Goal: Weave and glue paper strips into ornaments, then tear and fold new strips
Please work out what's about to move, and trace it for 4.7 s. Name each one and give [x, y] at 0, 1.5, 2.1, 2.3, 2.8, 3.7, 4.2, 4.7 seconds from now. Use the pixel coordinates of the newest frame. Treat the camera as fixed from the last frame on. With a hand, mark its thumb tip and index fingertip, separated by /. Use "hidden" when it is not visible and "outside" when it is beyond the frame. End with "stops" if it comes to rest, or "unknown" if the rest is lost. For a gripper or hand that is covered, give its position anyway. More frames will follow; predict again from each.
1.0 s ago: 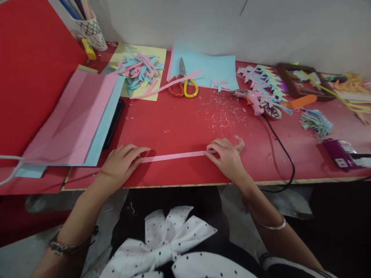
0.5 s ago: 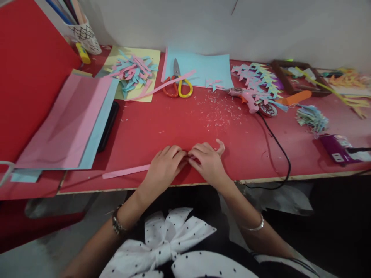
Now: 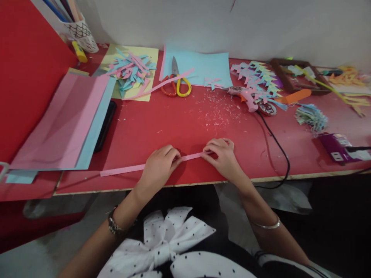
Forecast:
long pink paper strip: [145, 167] [167, 161] [163, 156] [164, 162] [160, 161] [158, 165] [157, 165] [169, 167]
left hand: [181, 159]/[177, 160] [144, 165]/[145, 163] [156, 160]/[157, 160] [164, 162]/[154, 176] [159, 162]/[153, 172] [147, 175]/[141, 179] [145, 177]/[139, 180] [171, 175]/[161, 177]
right hand: [201, 151]/[203, 156] [214, 150]/[204, 148] [176, 154]/[176, 160] [168, 161]/[172, 165] [168, 162]/[169, 165] [194, 159]/[196, 162] [213, 148]/[216, 153] [168, 167]/[169, 168]

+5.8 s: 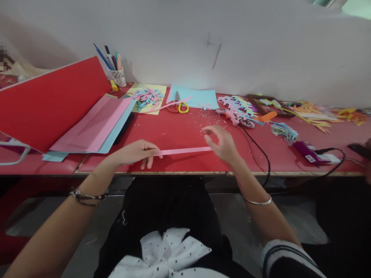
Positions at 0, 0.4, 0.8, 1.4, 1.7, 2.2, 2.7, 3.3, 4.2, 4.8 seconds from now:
long pink paper strip: [169, 152] [171, 152] [169, 153] [163, 149] [164, 149] [171, 149] [165, 144] [170, 146] [169, 144] [162, 145]
left hand: [162, 154]/[160, 160] [172, 153]/[167, 160] [172, 153]/[167, 161] [157, 150]/[155, 158] [162, 150]/[161, 157] [165, 147]/[161, 152] [145, 134]/[146, 137] [168, 146]/[160, 156] [164, 144]/[153, 153] [156, 143]/[149, 152]
right hand: [206, 138]/[202, 136] [174, 148]/[175, 152] [175, 153]/[176, 156] [203, 146]/[204, 149] [196, 137]/[193, 138] [173, 147]/[178, 153] [191, 143]/[194, 150] [184, 147]/[184, 151] [172, 144]/[169, 142] [192, 146]/[193, 150]

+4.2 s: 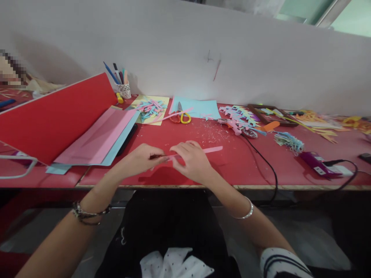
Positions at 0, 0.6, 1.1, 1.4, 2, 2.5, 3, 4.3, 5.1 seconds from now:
long pink paper strip: [172, 157] [164, 157] [157, 155] [168, 157] [173, 153] [180, 156] [180, 160] [172, 162] [174, 167]
left hand: [167, 157]/[156, 166] [158, 156]/[152, 165] [147, 156]/[139, 165] [161, 158]/[152, 170] [156, 152]/[152, 158] [171, 151]/[174, 147] [177, 158]/[169, 170] [160, 158]/[156, 166] [172, 165]/[168, 171]
right hand: [175, 157]/[172, 154] [195, 158]/[196, 162] [202, 145]/[197, 146] [174, 155]/[176, 158] [186, 150]/[190, 156] [186, 155]/[188, 161] [186, 160]/[187, 165] [193, 160]/[200, 169] [187, 165]/[186, 171]

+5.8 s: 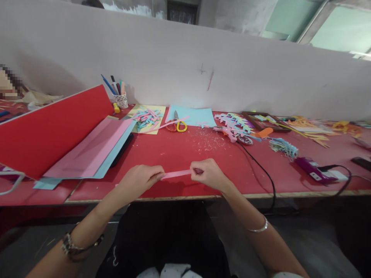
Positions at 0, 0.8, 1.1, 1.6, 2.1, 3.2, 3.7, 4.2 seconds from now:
long pink paper strip: [168, 175] [165, 177] [115, 193] [162, 173] [169, 173] [176, 174] [180, 174] [160, 157]
left hand: [164, 173]/[158, 182] [159, 175]/[154, 185] [169, 178]/[166, 180] [151, 173]/[150, 177] [161, 173]/[155, 181] [137, 175]/[126, 186] [157, 176]/[143, 183] [158, 144]/[155, 157]
right hand: [196, 173]/[197, 177] [185, 174]/[183, 174] [175, 179]/[177, 182] [200, 168]/[202, 175] [177, 176]/[172, 169] [220, 171]/[222, 175] [193, 179]/[191, 167] [167, 172]/[173, 171]

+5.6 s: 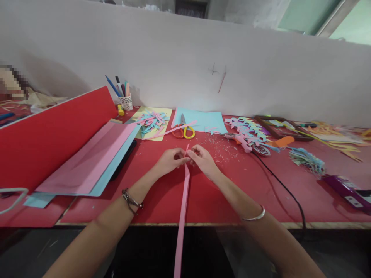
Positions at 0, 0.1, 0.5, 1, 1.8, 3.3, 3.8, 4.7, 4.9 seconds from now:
long pink paper strip: [183, 212] [182, 215] [178, 215] [178, 216] [177, 217] [165, 217] [169, 216] [175, 212] [175, 209]
left hand: [193, 159]/[185, 160] [195, 163]/[187, 162] [196, 163]/[188, 165] [193, 160]/[187, 164] [192, 162]/[188, 165] [185, 150]/[177, 160] [187, 149]/[185, 163] [189, 150]/[187, 163] [187, 151]/[188, 164]
right hand: [185, 152]/[192, 155] [187, 152]/[193, 154] [188, 151]/[193, 154] [189, 151]/[192, 152] [192, 148]/[192, 152] [183, 153]/[187, 161] [187, 150]/[191, 159] [188, 148]/[191, 158] [185, 151]/[189, 160]

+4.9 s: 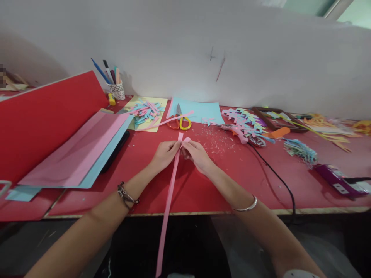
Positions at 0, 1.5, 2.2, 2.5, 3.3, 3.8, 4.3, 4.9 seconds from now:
long pink paper strip: [169, 199] [174, 181] [177, 174] [175, 170] [178, 162] [176, 158] [177, 156] [179, 155]
left hand: [182, 142]/[184, 155] [183, 142]/[185, 154] [183, 142]/[184, 154] [180, 139]/[180, 152] stops

